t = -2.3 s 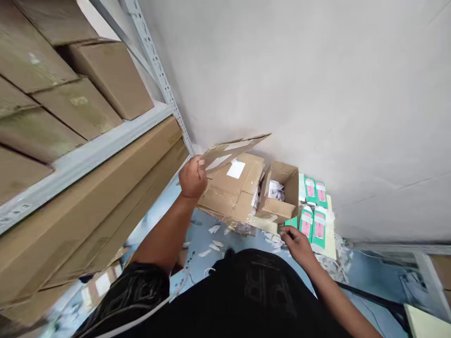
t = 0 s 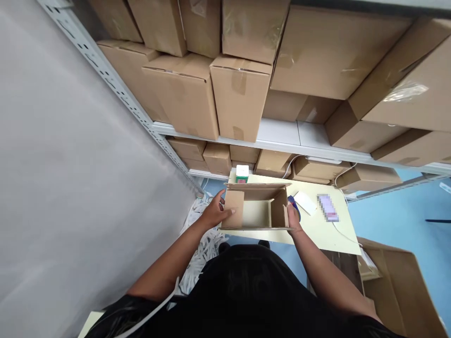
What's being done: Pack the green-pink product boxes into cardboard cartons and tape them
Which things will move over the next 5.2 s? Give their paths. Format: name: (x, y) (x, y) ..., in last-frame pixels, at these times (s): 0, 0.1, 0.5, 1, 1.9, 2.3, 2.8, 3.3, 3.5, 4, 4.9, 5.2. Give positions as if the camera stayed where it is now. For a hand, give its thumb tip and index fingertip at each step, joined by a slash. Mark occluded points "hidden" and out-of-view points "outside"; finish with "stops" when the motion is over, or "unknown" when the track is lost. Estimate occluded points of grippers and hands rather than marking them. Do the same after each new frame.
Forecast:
brown cardboard carton: (256, 207) (258, 208) (258, 206) (256, 214) (259, 210) (258, 210) (254, 207) (254, 207) (254, 207) (254, 207) (261, 206) (267, 206)
blue and orange tape dispenser: (294, 207) (294, 207) (294, 207) (294, 207) (294, 209) (305, 214) (254, 208) (252, 209) (260, 208) (260, 208) (265, 206) (279, 206)
left hand: (232, 209)/(225, 190) (234, 212)/(226, 191) (234, 204)/(230, 183) (224, 206)/(234, 203) (238, 214)/(241, 206) (241, 213)/(245, 207) (241, 205)/(243, 209) (237, 204)/(237, 209) (227, 203)/(227, 208) (233, 208)/(234, 214) (251, 220)/(246, 199) (253, 220)/(248, 199)

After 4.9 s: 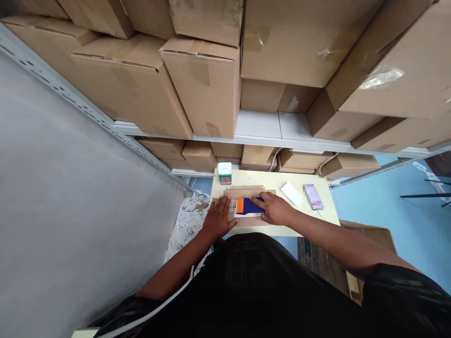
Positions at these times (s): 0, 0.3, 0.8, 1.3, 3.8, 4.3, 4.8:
brown cardboard carton: (244, 207) (250, 206) (256, 205) (257, 204) (266, 205) (270, 206) (264, 212)
blue and orange tape dispenser: (249, 206) (263, 204) (294, 205) (302, 205) (299, 220) stops
left hand: (237, 220)/(231, 199) (238, 219)/(232, 198) (238, 219)/(231, 197) (238, 218)/(232, 196) (240, 197)/(242, 204) (233, 206)/(239, 202) (226, 213)/(232, 210)
right hand: (262, 214)/(249, 198) (275, 213)/(263, 197) (308, 213)/(294, 197) (313, 212)/(301, 198) unknown

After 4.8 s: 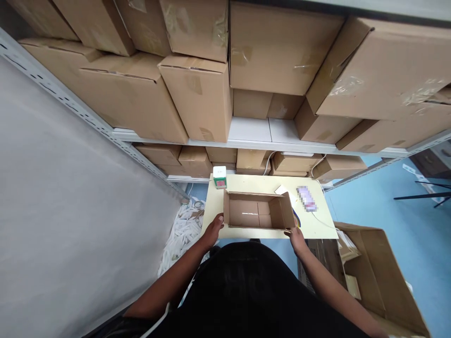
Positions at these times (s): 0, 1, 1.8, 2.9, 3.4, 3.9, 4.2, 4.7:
brown cardboard carton: (258, 212) (257, 222) (246, 236) outside outside outside outside outside
left hand: (221, 215)/(227, 213) (226, 233)/(231, 220) (212, 281)/(212, 262) outside unknown
right hand: (290, 221)/(284, 220) (280, 233)/(284, 241) (268, 228)/(269, 221) outside unknown

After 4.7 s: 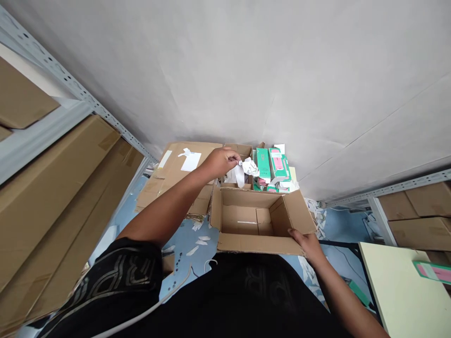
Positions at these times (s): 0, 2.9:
brown cardboard carton: (259, 221) outside
crumpled white paper: (247, 169) outside
right hand: (290, 228)/(289, 220) outside

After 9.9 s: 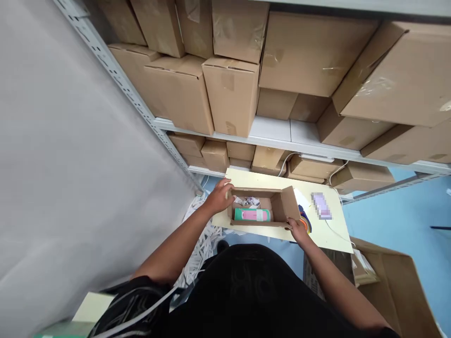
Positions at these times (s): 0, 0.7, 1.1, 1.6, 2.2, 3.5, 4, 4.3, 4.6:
brown cardboard carton: (259, 207) (254, 196) (256, 197) (253, 202) stops
blue and orange tape dispenser: (304, 221) (304, 221) (304, 221) (304, 221) (304, 221) (250, 196) (252, 197) (257, 196) (259, 197)
left hand: (234, 198)/(234, 191) (238, 174)/(237, 173) (239, 180)/(237, 176) (239, 200)/(238, 202) (241, 203)/(242, 193) (241, 189)/(245, 192) (244, 191)/(245, 196) (220, 192)/(222, 197) (226, 200)/(228, 205)
right hand: (287, 216)/(285, 224) (275, 219)/(275, 208) (275, 210)/(275, 208) (272, 208)/(278, 204) (287, 214)/(289, 207) (260, 203)/(256, 192) (262, 203)/(257, 192) (268, 204)/(262, 192) (268, 204)/(262, 194)

